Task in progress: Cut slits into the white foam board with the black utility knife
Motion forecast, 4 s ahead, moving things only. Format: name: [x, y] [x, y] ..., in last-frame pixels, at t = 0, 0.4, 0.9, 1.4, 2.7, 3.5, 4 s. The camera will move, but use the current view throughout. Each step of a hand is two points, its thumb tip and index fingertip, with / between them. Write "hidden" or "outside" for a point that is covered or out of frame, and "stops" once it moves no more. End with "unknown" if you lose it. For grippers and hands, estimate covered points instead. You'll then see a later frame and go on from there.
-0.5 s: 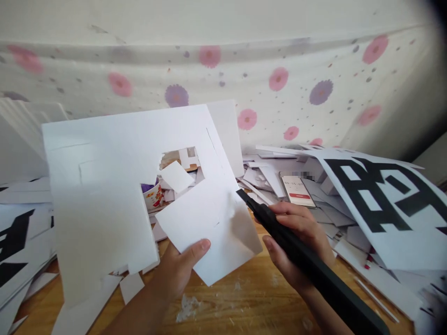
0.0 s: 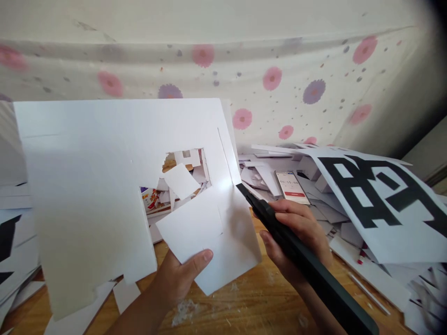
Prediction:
large white foam board with cutouts: [133, 181] [133, 182] [131, 182] [129, 182] [127, 188] [124, 188] [117, 188]
black utility knife: [304, 259] [304, 257] [293, 258] [280, 258] [269, 262] [266, 262] [264, 264]
left hand: [210, 246]/[207, 232] [214, 248]/[211, 235] [211, 245]/[210, 235] [209, 244]/[206, 228] [201, 239]/[195, 216] [195, 234]/[189, 212] [193, 230]/[191, 214]
right hand: [264, 231]/[275, 219] [264, 228]/[274, 217] [260, 232]/[270, 218] [254, 234]/[261, 222] [248, 240]/[252, 227] [246, 241]/[247, 229] [243, 242]/[244, 232]

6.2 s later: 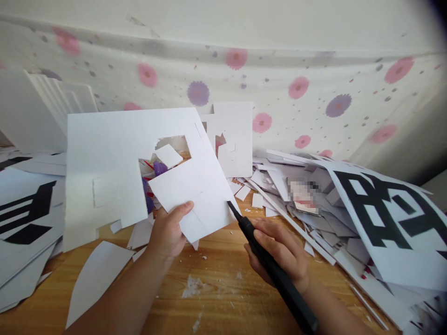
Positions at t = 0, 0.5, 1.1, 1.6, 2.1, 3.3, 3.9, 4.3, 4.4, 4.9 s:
large white foam board with cutouts: [133, 166] [123, 161] [123, 161] [122, 160] [134, 154] [203, 172] [199, 174] [198, 172] [196, 171] [192, 170]
black utility knife: [272, 266] [272, 271] [275, 272] [275, 271] [290, 261] [350, 239] [343, 239] [324, 237] [319, 238] [306, 241]
left hand: [195, 199]/[187, 184] [189, 193]/[182, 180] [186, 194]/[179, 178] [188, 195]/[180, 180] [191, 198]/[184, 184] [243, 248]/[233, 239] [234, 249]/[231, 238] [237, 246]/[231, 233] [238, 244]/[232, 231] [235, 240]/[229, 226]
right hand: [254, 245]/[255, 234] [253, 249]/[253, 242] [254, 250]/[254, 243] [258, 251]/[256, 246] [268, 244]/[269, 236] [313, 210]/[342, 199] [308, 211]/[335, 199] [295, 212]/[313, 200] [291, 213]/[308, 201] [284, 217]/[298, 205]

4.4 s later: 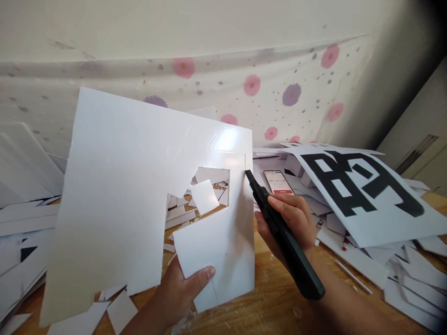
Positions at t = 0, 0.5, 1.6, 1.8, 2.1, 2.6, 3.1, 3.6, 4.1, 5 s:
large white foam board with cutouts: [158, 195] [153, 196] [131, 199] [127, 199] [126, 198] [122, 199] [102, 201] [70, 205] [67, 205] [97, 195]
black utility knife: [285, 234] [274, 241] [257, 256] [253, 259] [251, 261] [248, 263] [243, 271] [238, 280] [240, 283] [263, 253]
left hand: [215, 263]/[212, 248] [210, 259]/[208, 242] [198, 248]/[200, 233] [194, 246]/[195, 231] [192, 245]/[195, 232] [189, 243]/[189, 228] [177, 236]/[178, 222] [161, 231]/[161, 216] [155, 227]/[149, 209] [165, 237]/[164, 212]
right hand: [260, 214]/[268, 200] [254, 220]/[259, 207] [240, 235]/[239, 221] [237, 238]/[235, 225] [236, 239]/[233, 226] [234, 241]/[230, 229] [229, 249]/[222, 239] [225, 259]/[214, 249] [226, 265]/[213, 253] [234, 240]/[228, 234]

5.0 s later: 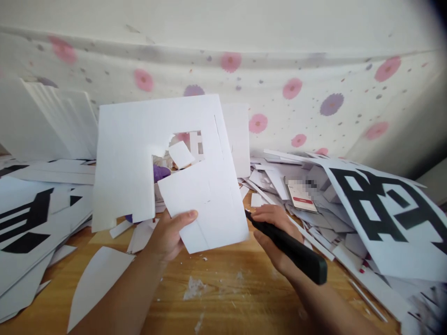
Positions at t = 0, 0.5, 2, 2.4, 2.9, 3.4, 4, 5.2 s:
large white foam board with cutouts: [149, 161] [165, 161] [185, 167] [184, 166] [180, 162] [186, 159] [190, 162] [188, 171]
black utility knife: [288, 246] [283, 232] [289, 218] [289, 216] [294, 214] [289, 217] [311, 219] [290, 207]
long narrow white foam strip: hidden [248, 219] [261, 236] [266, 234] [279, 234] [266, 200] [284, 209] [271, 231]
left hand: [197, 210]/[194, 190] [204, 217]/[202, 193] [215, 231]/[219, 217] [216, 230]/[218, 215] [215, 228]/[216, 213] [206, 228]/[209, 214] [206, 230]/[210, 220] [217, 230]/[220, 214]
right hand: [258, 229]/[254, 221] [248, 233]/[253, 239] [260, 218]/[257, 217] [261, 219]/[260, 223] [271, 218]/[273, 216] [284, 222]/[281, 223] [308, 218]/[297, 215] [305, 210]/[298, 197]

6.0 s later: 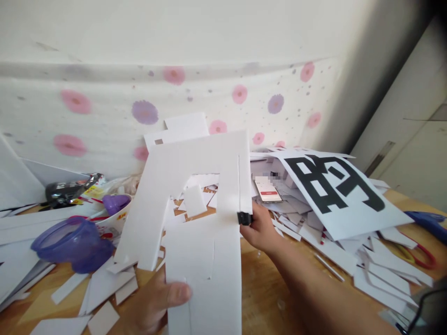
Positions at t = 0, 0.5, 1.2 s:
large white foam board with cutouts: [164, 201] [171, 202] [173, 204]
left hand: [192, 287]/[206, 264] [197, 300]/[213, 272] [201, 302]/[212, 264]
right hand: [245, 225]/[244, 222] [246, 219]/[246, 219] [245, 212]/[246, 211]

